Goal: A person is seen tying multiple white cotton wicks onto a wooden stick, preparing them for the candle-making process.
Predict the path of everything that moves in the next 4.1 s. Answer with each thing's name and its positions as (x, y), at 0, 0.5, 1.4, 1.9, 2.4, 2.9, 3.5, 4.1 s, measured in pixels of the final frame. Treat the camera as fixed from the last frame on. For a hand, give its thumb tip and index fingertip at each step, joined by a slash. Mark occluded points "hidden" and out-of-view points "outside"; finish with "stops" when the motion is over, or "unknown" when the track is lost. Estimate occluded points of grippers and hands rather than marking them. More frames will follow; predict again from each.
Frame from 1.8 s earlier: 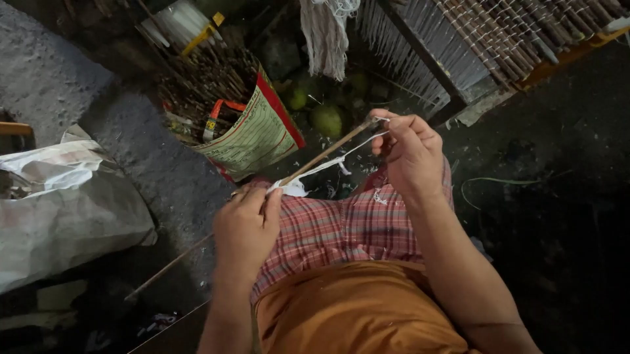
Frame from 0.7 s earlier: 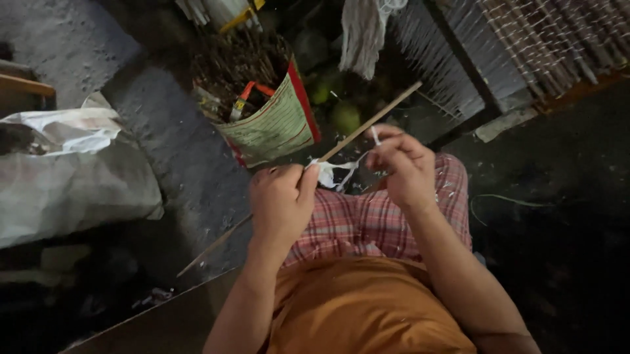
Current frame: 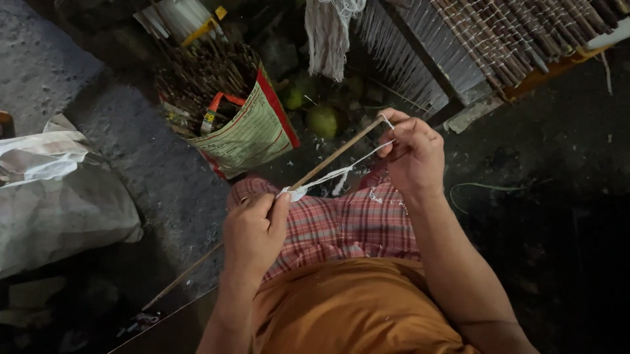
thin wooden stick: (268, 209) (262, 213) (288, 184) (292, 187) (298, 181) (293, 184) (290, 185) (287, 184)
bunch of white cotton wicks: (300, 190) (295, 187) (309, 180) (315, 180) (324, 178) (322, 179) (312, 173) (315, 177)
left hand: (291, 196)/(282, 210) (292, 198)/(279, 207) (303, 176)/(290, 199) (309, 175)/(301, 195) (315, 169)/(305, 177) (316, 168)/(300, 178) (316, 170)/(297, 188) (310, 169)/(296, 184)
right hand: (399, 134)/(396, 138) (376, 133)/(372, 142) (314, 172)/(313, 166) (324, 171)/(324, 172) (332, 160)/(331, 164) (333, 162)/(328, 166) (318, 176)/(323, 163) (333, 159)/(329, 162)

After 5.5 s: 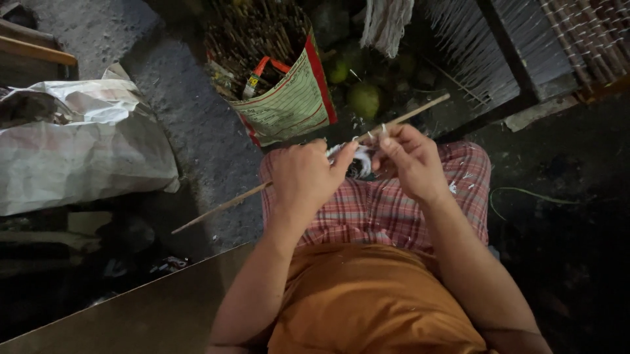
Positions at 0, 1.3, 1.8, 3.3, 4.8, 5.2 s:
thin wooden stick: (312, 164) (304, 159) (292, 136) (293, 115) (346, 128) (345, 131)
bunch of white cotton wicks: (358, 159) (356, 158) (336, 147) (327, 120) (336, 150) (339, 149)
left hand: (358, 150)/(324, 166) (350, 148)/(319, 167) (330, 125)/(298, 152) (322, 99)/(300, 118) (330, 135)/(305, 169) (332, 138)/(308, 168)
right hand: (382, 137)/(378, 137) (435, 130)/(431, 130) (417, 142)/(411, 151) (343, 92)/(335, 96) (361, 123)/(357, 122) (349, 130)/(349, 132)

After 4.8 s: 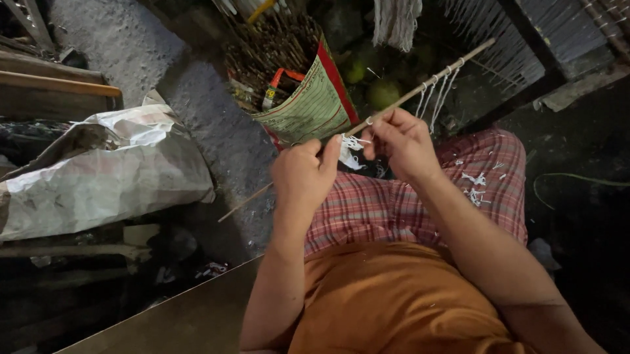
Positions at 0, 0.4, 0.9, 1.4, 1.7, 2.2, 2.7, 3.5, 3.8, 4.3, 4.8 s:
thin wooden stick: (356, 130) (356, 133) (355, 133) (355, 135) (352, 135) (347, 137) (357, 137) (339, 124) (295, 89) (287, 77) (320, 101)
bunch of white cotton wicks: (349, 152) (353, 151) (351, 152) (346, 154) (348, 155) (351, 156) (353, 166) (337, 152) (320, 131) (306, 119) (329, 144)
left hand: (341, 139)/(321, 173) (344, 141)/(323, 172) (347, 143)/(323, 174) (348, 143)/(318, 178) (346, 141)/(319, 177) (342, 147)/(317, 176) (355, 145)/(321, 176) (332, 130)/(303, 164) (289, 95)/(272, 129) (275, 89)/(257, 138) (303, 115)/(273, 161)
right hand: (373, 123)/(370, 122) (361, 131)/(362, 133) (351, 143)/(355, 138) (348, 150)/(356, 147) (366, 128)/(362, 134) (386, 117)/(380, 127) (407, 129)/(401, 138) (406, 127)/(405, 140) (404, 132)/(405, 140) (396, 130)/(399, 132) (412, 59)/(414, 38)

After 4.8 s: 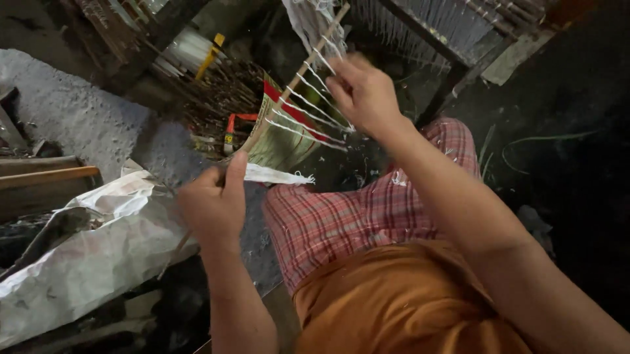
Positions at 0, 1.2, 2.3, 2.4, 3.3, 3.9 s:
thin wooden stick: (254, 140) (298, 131) (305, 134) (306, 136) stops
bunch of white cotton wicks: (274, 175) (283, 181) (285, 182) (283, 184) (287, 184) (291, 186)
left hand: (242, 156)/(225, 203) (267, 178)/(259, 213) (275, 176)/(269, 209) (276, 177)/(270, 209) (276, 179)/(270, 211) (284, 178)/(271, 208)
right hand: (331, 81)/(327, 63) (274, 172)/(276, 162) (298, 155)/(296, 158) (284, 178)/(284, 175) (292, 173)/(292, 173) (297, 162)/(300, 171)

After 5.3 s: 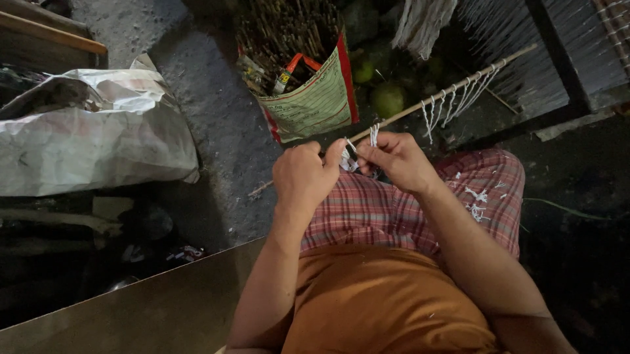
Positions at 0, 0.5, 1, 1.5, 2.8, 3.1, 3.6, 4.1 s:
left hand: (345, 145)/(321, 173) (356, 149)/(323, 174) (358, 151)/(325, 172) (358, 149)/(329, 172) (342, 148)/(323, 154) (341, 147)/(322, 154) (343, 147)/(322, 154) (350, 144)/(327, 161)
right hand: (359, 147)/(357, 151) (359, 140)/(359, 151) (364, 134)/(363, 145) (368, 136)/(365, 144) (392, 124)/(387, 127) (385, 125)/(379, 128) (398, 117)/(392, 128) (415, 129)/(407, 138)

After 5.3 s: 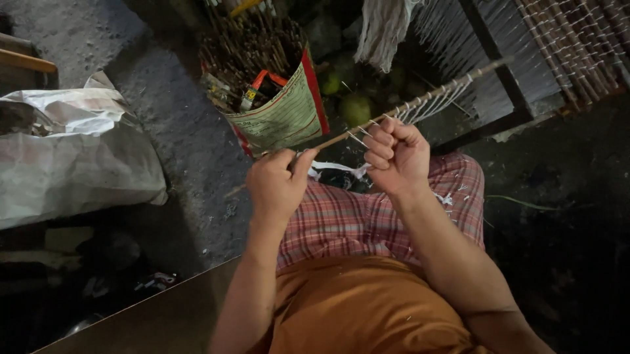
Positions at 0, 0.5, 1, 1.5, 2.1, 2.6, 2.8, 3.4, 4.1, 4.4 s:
thin wooden stick: (366, 125) (329, 83) (328, 89) (368, 88) (374, 95) (378, 97) (378, 101) (377, 106) (375, 109) (367, 110)
bunch of white cotton wicks: (330, 168) (291, 161) (279, 159) (302, 166) (302, 165) (304, 167) (303, 168) (306, 169) (310, 170) (310, 158)
left hand: (315, 152)/(297, 174) (272, 135)/(254, 166) (281, 135)/(261, 155) (281, 147)/(256, 185) (298, 152)/(276, 186) (296, 150)/(274, 189) (298, 151)/(275, 187) (301, 155)/(278, 187) (308, 160)/(281, 187) (300, 160)/(282, 186)
right hand: (399, 131)/(392, 131) (371, 152)/(372, 160) (325, 151)/(324, 157) (315, 114)/(320, 137) (308, 148)/(309, 150) (328, 130)/(325, 138) (305, 155)/(307, 153) (314, 154)/(316, 152) (314, 153)/(315, 154) (328, 145)/(328, 147)

